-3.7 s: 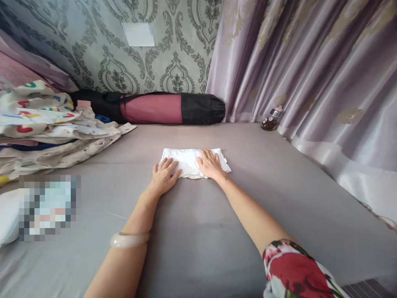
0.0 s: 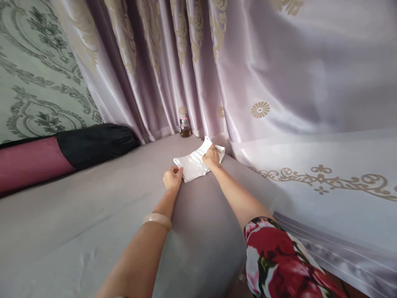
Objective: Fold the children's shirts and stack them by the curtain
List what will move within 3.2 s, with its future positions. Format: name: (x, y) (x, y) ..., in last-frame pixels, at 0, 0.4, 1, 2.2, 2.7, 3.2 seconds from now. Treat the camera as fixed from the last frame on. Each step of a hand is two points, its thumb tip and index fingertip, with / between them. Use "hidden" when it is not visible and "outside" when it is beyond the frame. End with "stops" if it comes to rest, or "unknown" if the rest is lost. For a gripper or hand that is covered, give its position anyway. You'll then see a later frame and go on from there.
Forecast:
folded white garment: (196, 163) (198, 164) (198, 164) (201, 163) (204, 160) (204, 160)
left hand: (181, 168)/(180, 170) (182, 170)/(178, 167) (186, 172)/(185, 169) (179, 171)/(181, 166) (127, 198)/(131, 195) (101, 214)/(107, 210)
right hand: (207, 155)/(211, 145) (209, 157)/(214, 147) (206, 151)/(210, 150) (192, 159)/(193, 154) (185, 162)/(186, 157) (174, 171)/(175, 164)

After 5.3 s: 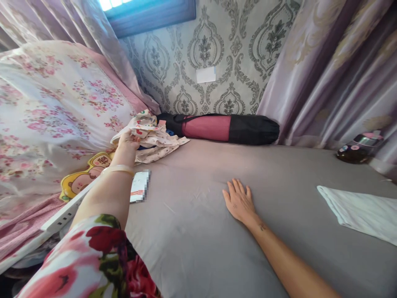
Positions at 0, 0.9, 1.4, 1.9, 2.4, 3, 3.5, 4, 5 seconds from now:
colorful letter-print children's shirt: (138, 126) (187, 139) (236, 153) (237, 165) (251, 187) (254, 189) (246, 186) (248, 188) (263, 192)
right hand: (225, 191)/(228, 183) (228, 188)/(228, 178) (248, 176)/(245, 167) (276, 186)/(261, 187) (300, 177)/(290, 168) (272, 170)/(275, 180) (270, 169)/(279, 181) (274, 178)/(282, 188) (359, 154)/(352, 151)

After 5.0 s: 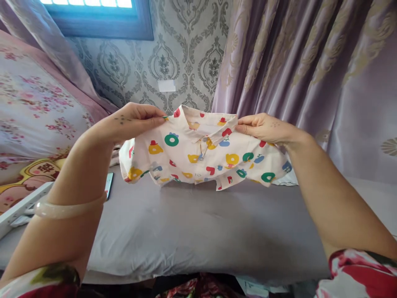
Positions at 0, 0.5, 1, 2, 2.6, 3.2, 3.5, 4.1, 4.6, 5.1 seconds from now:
colorful letter-print children's shirt: (202, 153) (198, 134) (198, 127) (200, 112) (197, 123) (198, 120) hidden (171, 165) (196, 167) (195, 169)
left hand: (166, 124)/(168, 126) (167, 105)/(167, 107) unknown
right hand: (233, 127)/(234, 127) (231, 109)/(229, 113) (229, 105)/(225, 110) (228, 96)/(225, 98) (227, 101)/(223, 102) (229, 94)/(228, 94) (232, 101)/(232, 101) (222, 97)/(227, 104) (216, 134)/(215, 136) (211, 142)/(211, 144)

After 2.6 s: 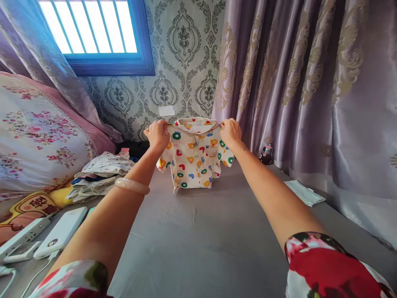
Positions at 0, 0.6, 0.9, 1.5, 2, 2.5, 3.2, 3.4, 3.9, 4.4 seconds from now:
colorful letter-print children's shirt: (194, 156) (193, 165) hidden (159, 247) (196, 197) (195, 196) (197, 202) stops
left hand: (165, 126)/(169, 125) (155, 125)/(160, 123) (137, 134)/(143, 132) (131, 119)/(138, 122) (169, 157)/(171, 158) (175, 165)/(176, 166) (178, 171)/(180, 172) (177, 172)/(176, 174) (164, 178)/(160, 180) (159, 178)/(158, 178)
right hand: (224, 126)/(220, 126) (225, 121)/(223, 120) (228, 130)/(228, 128) (218, 126)/(223, 131) (215, 156)/(215, 158) (211, 163)/(211, 165) (209, 170)/(209, 172) (211, 171)/(211, 172) (224, 175)/(226, 175) (232, 178)/(231, 177)

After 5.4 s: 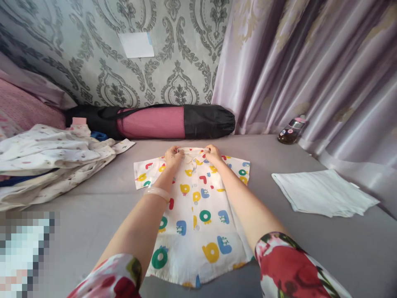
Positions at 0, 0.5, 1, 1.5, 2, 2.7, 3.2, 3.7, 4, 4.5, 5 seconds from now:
colorful letter-print children's shirt: (195, 209) (193, 205) (193, 205) (190, 212) (191, 214) stops
left hand: (182, 151)/(181, 148) (176, 156)/(171, 150) (144, 202)/(138, 198) (147, 240)/(138, 208) (144, 243)/(130, 208) (157, 185)/(154, 180) (149, 191)/(153, 182) (217, 184)/(219, 175) (222, 187)/(220, 175) (234, 181)/(227, 180) (250, 185)/(240, 179)
right hand: (207, 151)/(204, 150) (212, 156)/(211, 147) (244, 196)/(243, 195) (242, 231)/(235, 216) (250, 238)/(244, 235) (241, 215)/(231, 209) (216, 233)/(214, 208) (219, 233)/(221, 208) unknown

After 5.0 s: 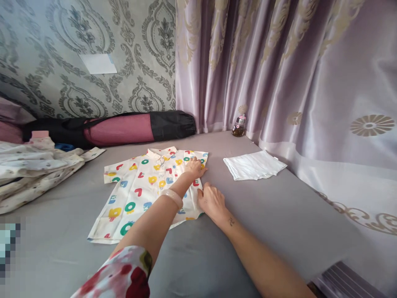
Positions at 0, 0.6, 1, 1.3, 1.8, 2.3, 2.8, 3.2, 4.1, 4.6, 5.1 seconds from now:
right hand: (201, 190)/(203, 191) (203, 191)/(203, 191) (197, 194)/(200, 196) (197, 196)/(196, 195) (193, 206)/(183, 200) (184, 188)/(181, 190) (175, 168)/(180, 161) (175, 159)/(177, 152) (186, 157)/(179, 152) (182, 155)/(177, 152) (169, 160)/(176, 153)

